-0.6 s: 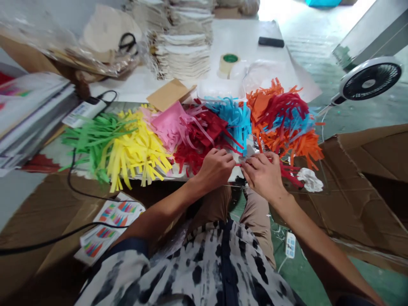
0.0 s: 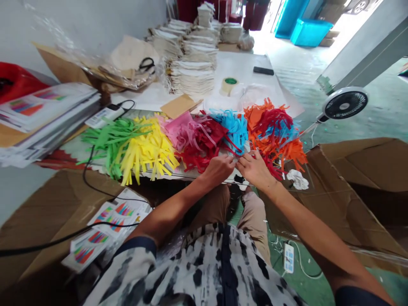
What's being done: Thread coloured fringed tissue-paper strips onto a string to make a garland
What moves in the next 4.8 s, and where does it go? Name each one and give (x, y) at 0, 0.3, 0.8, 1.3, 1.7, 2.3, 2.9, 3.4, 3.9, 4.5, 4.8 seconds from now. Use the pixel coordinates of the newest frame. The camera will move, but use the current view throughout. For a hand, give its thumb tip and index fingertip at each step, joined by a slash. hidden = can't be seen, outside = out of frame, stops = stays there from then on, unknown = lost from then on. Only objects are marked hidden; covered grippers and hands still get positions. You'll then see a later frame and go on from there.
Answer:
red fringed tissue-paper tassel: (237, 162) (240, 163) (230, 178) (221, 165) (208, 134) (209, 134) (211, 140) (210, 149) (217, 155) (209, 160) (211, 166)
left hand: (231, 166)/(231, 170) (240, 164)/(238, 168) (242, 164)/(237, 166) (234, 151)/(231, 155) (219, 125)/(219, 132) (216, 130)/(218, 130) (215, 129)/(217, 132) (223, 133)/(224, 138) (232, 153)/(234, 156) (214, 145)/(213, 150) (216, 147)/(215, 151)
right hand: (238, 164)/(239, 168) (243, 163)/(240, 162) (244, 156)/(242, 160) (232, 144)/(236, 153) (231, 99)/(231, 103) (222, 112)/(225, 109) (222, 111)/(225, 108) (229, 112)/(228, 112) (239, 151)/(235, 153) (234, 158)/(231, 158) (223, 157)/(222, 156)

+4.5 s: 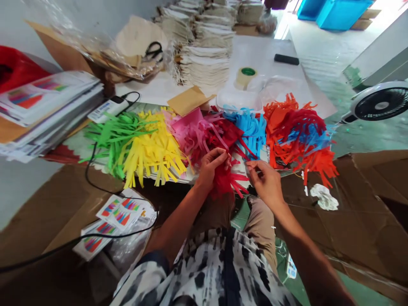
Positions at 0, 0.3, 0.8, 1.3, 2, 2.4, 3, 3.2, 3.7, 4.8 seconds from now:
red fringed tissue-paper tassel: (226, 178) (226, 180) (232, 187) (239, 183) (246, 185) (264, 176) (311, 100) (292, 115) stops
left hand: (230, 154)/(227, 157) (231, 155)/(229, 159) (244, 168)/(243, 171) (256, 184)/(256, 185) (263, 183)/(258, 184) (265, 180)/(258, 191) (187, 127)/(182, 121) (181, 121)/(181, 122) (183, 121)/(183, 124) (166, 129)/(170, 118)
right hand: (250, 167)/(246, 165) (236, 163)/(234, 161) (252, 168)/(253, 165) (256, 183)/(257, 183) (262, 181)/(261, 183) (271, 176)/(266, 174) (266, 125)/(268, 120) (255, 129)/(252, 120) (191, 122)/(188, 121) unknown

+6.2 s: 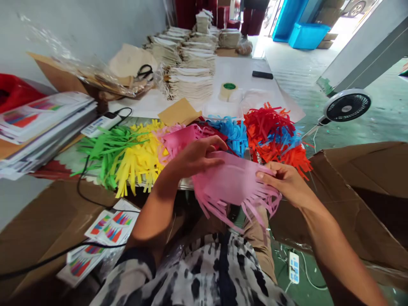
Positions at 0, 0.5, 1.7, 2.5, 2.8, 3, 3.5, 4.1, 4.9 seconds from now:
pink fringed tissue-paper sheet: (235, 180) (242, 176) (238, 177) (242, 178) (240, 181) (245, 186) stops
left hand: (225, 164)/(225, 154) (238, 197)/(243, 184) (228, 171)/(226, 167) (237, 196)/(241, 186) (211, 168)/(207, 171) (238, 195)/(239, 188) (229, 180)/(225, 182) (234, 182)/(239, 179) (238, 184)/(239, 185)
right hand: (258, 176)/(270, 182) (255, 178)/(256, 169) (249, 179)/(253, 184) (250, 199)/(246, 185) (254, 198)/(249, 190) (257, 198)/(251, 193) (255, 186)/(259, 189) (251, 193)/(245, 186) (252, 190)/(250, 186)

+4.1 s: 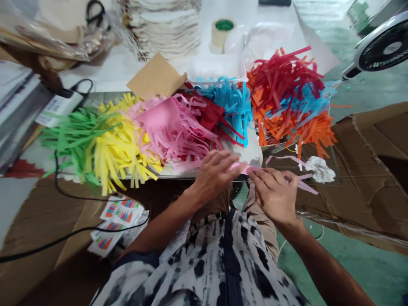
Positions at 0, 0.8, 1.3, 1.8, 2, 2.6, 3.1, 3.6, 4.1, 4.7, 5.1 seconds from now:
pink fringed tissue-paper sheet: (245, 169) (248, 169) (245, 167) (245, 168) (248, 169) (252, 168) (246, 166) (251, 167) (238, 182) (226, 216) (223, 202)
left hand: (235, 169)/(241, 164) (240, 170)/(242, 171) (231, 164)/(225, 165) (231, 161)/(229, 158) (237, 170)/(242, 170) (242, 168)/(242, 169) (236, 162)/(233, 163) (232, 167)/(241, 164) (234, 189)/(238, 185) (245, 214)/(247, 200) (238, 191)/(231, 184)
right hand: (256, 180)/(249, 172) (257, 177)/(255, 171) (262, 171)/(264, 172) (263, 170)/(263, 165) (260, 177)/(251, 171) (262, 176)/(260, 170) (258, 166)/(260, 167) (268, 167)/(266, 165) (246, 188)/(241, 183) (259, 189)/(254, 184) (236, 173)/(239, 174)

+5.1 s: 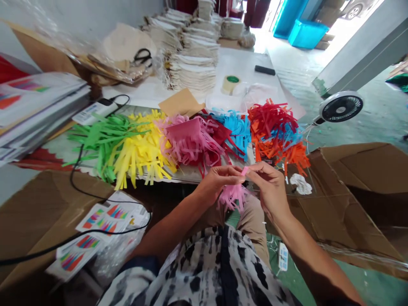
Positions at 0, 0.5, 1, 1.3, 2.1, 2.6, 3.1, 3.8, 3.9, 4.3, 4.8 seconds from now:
pink fringed tissue-paper sheet: (234, 192) (222, 168) (221, 163) (220, 165) (230, 173) (256, 176) (249, 187) (252, 177) (253, 177) (252, 185) (260, 178)
left hand: (247, 181)/(240, 179) (234, 157)/(230, 156) (232, 154)/(231, 151) (229, 149)/(229, 152) (238, 159)/(239, 156) (261, 174)/(263, 172) (258, 167)/(254, 171) (265, 174)/(251, 169) (266, 175)/(253, 169) (266, 173)/(256, 168) (266, 180)/(262, 188)
right hand: (244, 171)/(246, 172) (238, 107)/(235, 109) (229, 112)/(228, 110) (228, 112)/(227, 111) (247, 164)/(245, 166) (263, 173)/(260, 173) (266, 172)/(264, 171) (263, 173)/(260, 175) stops

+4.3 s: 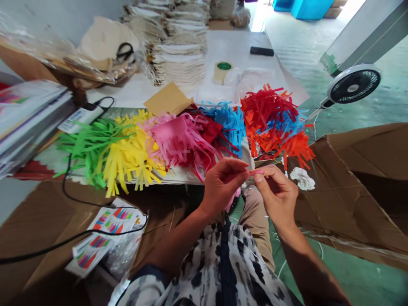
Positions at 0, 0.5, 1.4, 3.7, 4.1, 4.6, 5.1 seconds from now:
pink fringed tissue-paper sheet: (236, 192) (247, 182) (256, 87) (255, 93) stops
pink fringed tissue-paper sheet: (170, 132) (170, 132) (170, 132) (281, 133) (274, 177) (272, 179) (273, 180)
left hand: (254, 176)/(245, 169) (256, 182)/(253, 190) (209, 160)/(210, 168) (213, 142)/(217, 130) (282, 172)/(270, 155) (282, 172)/(266, 167) (278, 169)/(264, 169)
right hand: (256, 175)/(253, 178) (255, 177)/(253, 178) (285, 77)/(271, 70) (318, 148)/(321, 144) (310, 184)/(315, 183) (303, 189)/(305, 187) (300, 191)/(304, 189)

